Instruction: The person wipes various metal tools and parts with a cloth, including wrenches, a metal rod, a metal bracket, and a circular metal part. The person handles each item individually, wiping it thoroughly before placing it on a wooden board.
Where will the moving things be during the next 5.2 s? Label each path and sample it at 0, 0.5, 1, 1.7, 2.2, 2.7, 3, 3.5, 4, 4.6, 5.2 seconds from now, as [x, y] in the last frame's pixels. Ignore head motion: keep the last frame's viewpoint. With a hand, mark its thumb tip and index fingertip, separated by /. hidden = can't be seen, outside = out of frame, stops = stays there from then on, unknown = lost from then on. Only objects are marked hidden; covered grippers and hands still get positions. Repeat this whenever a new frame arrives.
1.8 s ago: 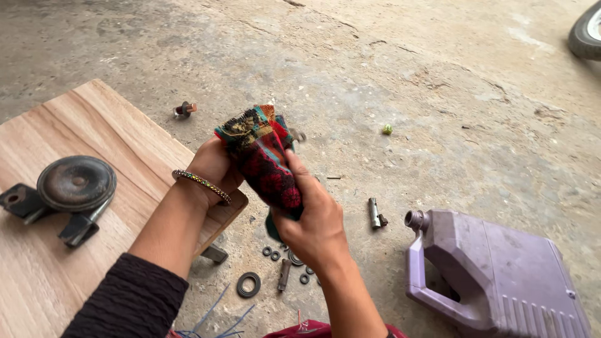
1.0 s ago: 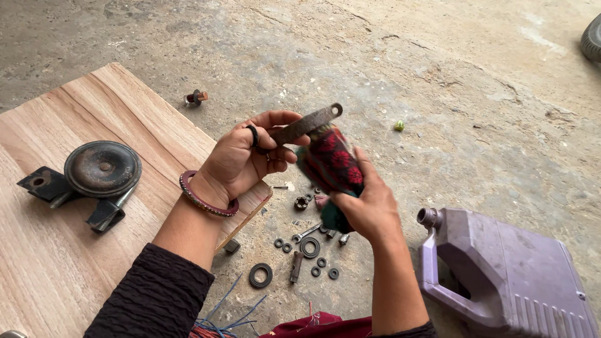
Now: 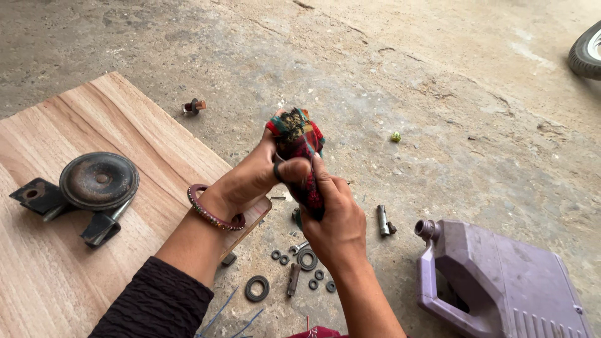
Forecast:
multicolored patterned cloth: [300, 152] [294, 145] [306, 166] [313, 152] [316, 155] [307, 159] [316, 163] [298, 170] [337, 142] [314, 150] [331, 138]
curved rusty metal bracket: [280, 158] [295, 168] [289, 162] [279, 154] [275, 151] [272, 148] [273, 145] [263, 126] [268, 137] hidden hidden
left hand: [299, 169]/[303, 126] [318, 190]/[270, 109] [271, 138]/[278, 98] [270, 128]/[277, 103] [276, 130]/[281, 93] [260, 119]/[290, 113] [252, 121]/[268, 100] [254, 108]/[289, 105] [260, 109]/[281, 114] [304, 146]/[292, 102] [316, 155]/[278, 101]
right hand: [304, 207]/[317, 155] [298, 202]/[312, 156] [303, 213]/[304, 166] [329, 196]/[331, 145] [307, 202]/[316, 157] [327, 198]/[323, 150] [330, 202]/[327, 156] [311, 194]/[319, 146] [336, 171]/[351, 144] [298, 182]/[331, 144] [309, 169]/[351, 134]

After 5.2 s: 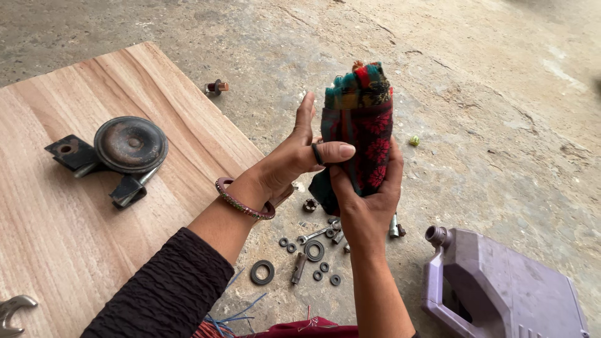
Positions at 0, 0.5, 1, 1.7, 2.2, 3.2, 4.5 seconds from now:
multicolored patterned cloth: [360, 136] [363, 148] [375, 151] [409, 142] [413, 141] [406, 141] [321, 174]
curved rusty metal bracket: hidden hidden [337, 152] [350, 163] [358, 161] [340, 143] [298, 100]
left hand: [347, 151]/[307, 95] [345, 158]/[342, 109] [329, 142]/[319, 94] [351, 190]/[344, 116] [343, 177]/[349, 124] [336, 161]/[325, 107] [254, 76]/[274, 93]
right hand: [335, 164]/[380, 134] [348, 172]/[355, 152] [388, 171]/[362, 149] [418, 174]/[388, 138] [426, 178]/[396, 138] [395, 171]/[385, 141] [344, 204]/[336, 163]

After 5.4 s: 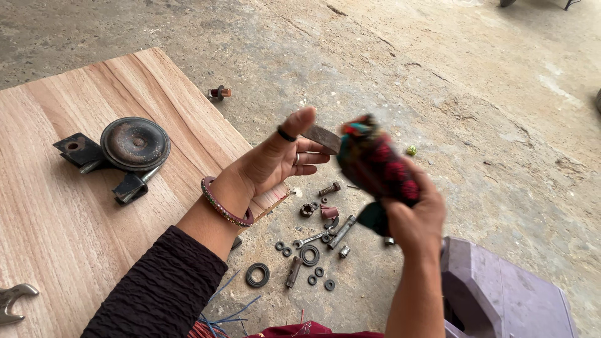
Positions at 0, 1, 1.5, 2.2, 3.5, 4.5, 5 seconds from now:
multicolored patterned cloth: [376, 172] [326, 187] [382, 158] [360, 167] [351, 175] [359, 169] [318, 174]
curved rusty metal bracket: [323, 138] [322, 125] [313, 134] [310, 119] [311, 119] [321, 135] [316, 136]
left hand: [302, 119]/[312, 112] [306, 106]/[285, 98] [327, 137]/[298, 99] [271, 93]/[322, 105] [279, 96]/[289, 109] [301, 115]/[308, 107] [304, 111]/[285, 102]
right hand: [384, 199]/[397, 160] [342, 218]/[344, 177] [391, 199]/[394, 158] [370, 191]/[381, 160] [349, 198]/[358, 168] [367, 189]/[379, 162] [333, 205]/[341, 168]

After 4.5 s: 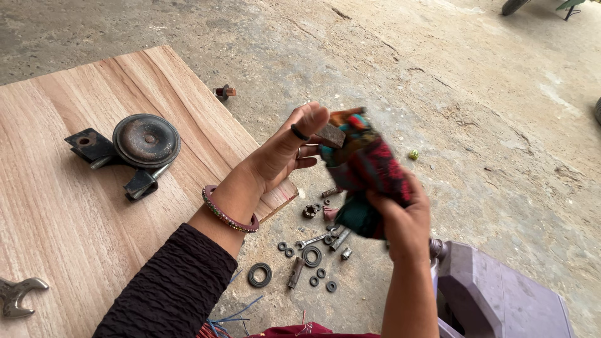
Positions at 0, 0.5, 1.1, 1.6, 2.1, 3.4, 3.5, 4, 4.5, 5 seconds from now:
multicolored patterned cloth: [364, 171] [325, 174] [369, 166] [352, 177] [358, 167] [378, 165] [360, 164] [346, 147] [364, 166] [347, 166]
curved rusty metal bracket: [329, 136] [323, 136] [318, 136] [318, 157] hidden [311, 119] [306, 139] [318, 135] [331, 130] [310, 154]
left hand: [312, 114]/[316, 107] [314, 111]/[293, 101] [335, 141]/[311, 106] [329, 176]/[341, 116] [326, 163]/[345, 126] [310, 124]/[313, 128] [315, 128]/[317, 139] [337, 148]/[343, 133] [323, 109]/[332, 138] [319, 120]/[329, 132]
right hand: [372, 191]/[384, 165] [339, 206]/[348, 169] [378, 187]/[398, 159] [355, 193]/[366, 168] [358, 189]/[373, 163] [380, 181]/[378, 165] [367, 180]/[365, 164] [348, 174]/[355, 144] [369, 187]/[391, 149] [350, 206]/[353, 160]

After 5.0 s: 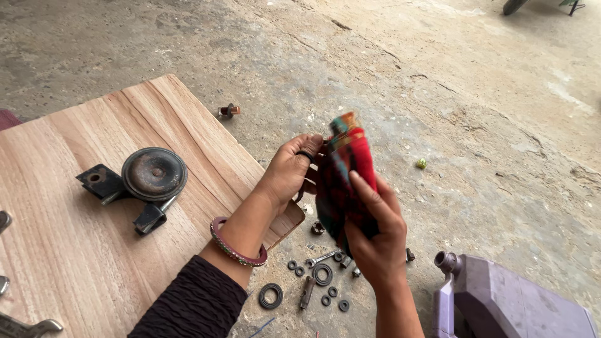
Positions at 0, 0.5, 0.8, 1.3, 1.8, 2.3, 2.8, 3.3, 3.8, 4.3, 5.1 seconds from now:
multicolored patterned cloth: [347, 180] [338, 196] [339, 192] [253, 251] [260, 254] [261, 254] [262, 250] [325, 226] [385, 228] [390, 222] [360, 191]
curved rusty metal bracket: [308, 174] [299, 168] [249, 206] [23, 269] [51, 257] [29, 278] stops
round black metal horn with mount: [154, 175] [154, 175] [154, 175] [154, 175] [154, 175] [175, 189] [107, 223] [83, 219] stops
left hand: [318, 136]/[329, 147] [294, 136]/[315, 154] [247, 182]/[255, 199] [61, 245]/[57, 224] [72, 254]/[46, 215] [199, 223]/[194, 188] [136, 240]/[126, 203] [167, 242]/[141, 196] [313, 289]/[333, 267] [341, 286]/[345, 269] [347, 291]/[345, 283]
right hand: [354, 220]/[353, 174] [354, 236]/[343, 193] [347, 235]/[343, 196] [266, 299]/[260, 249] [272, 299]/[270, 250] [273, 300]/[271, 253] [275, 295]/[272, 248] [326, 258]/[340, 214] [389, 249]/[399, 209] [395, 241]/[401, 202] [361, 219]/[370, 181]

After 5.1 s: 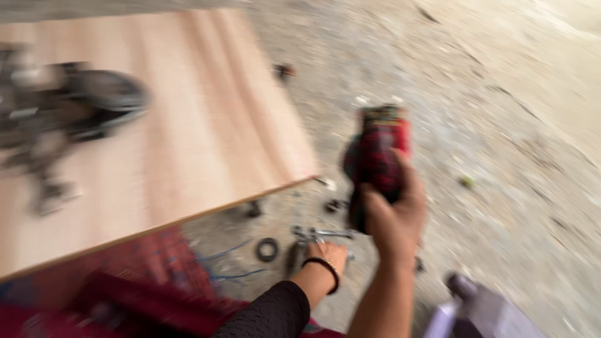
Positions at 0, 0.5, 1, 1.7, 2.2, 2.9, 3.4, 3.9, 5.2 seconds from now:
multicolored patterned cloth: [377, 161] [320, 175] outside outside outside outside outside [37, 319] outside
long metal tube spanner: [331, 234] [245, 302] outside outside outside outside outside outside outside
left hand: [336, 265]/[338, 257] [222, 334]/[243, 291] outside outside outside outside outside outside outside
right hand: [369, 191]/[393, 155] [313, 212]/[340, 174] outside outside outside outside outside [59, 330]/[35, 295] outside

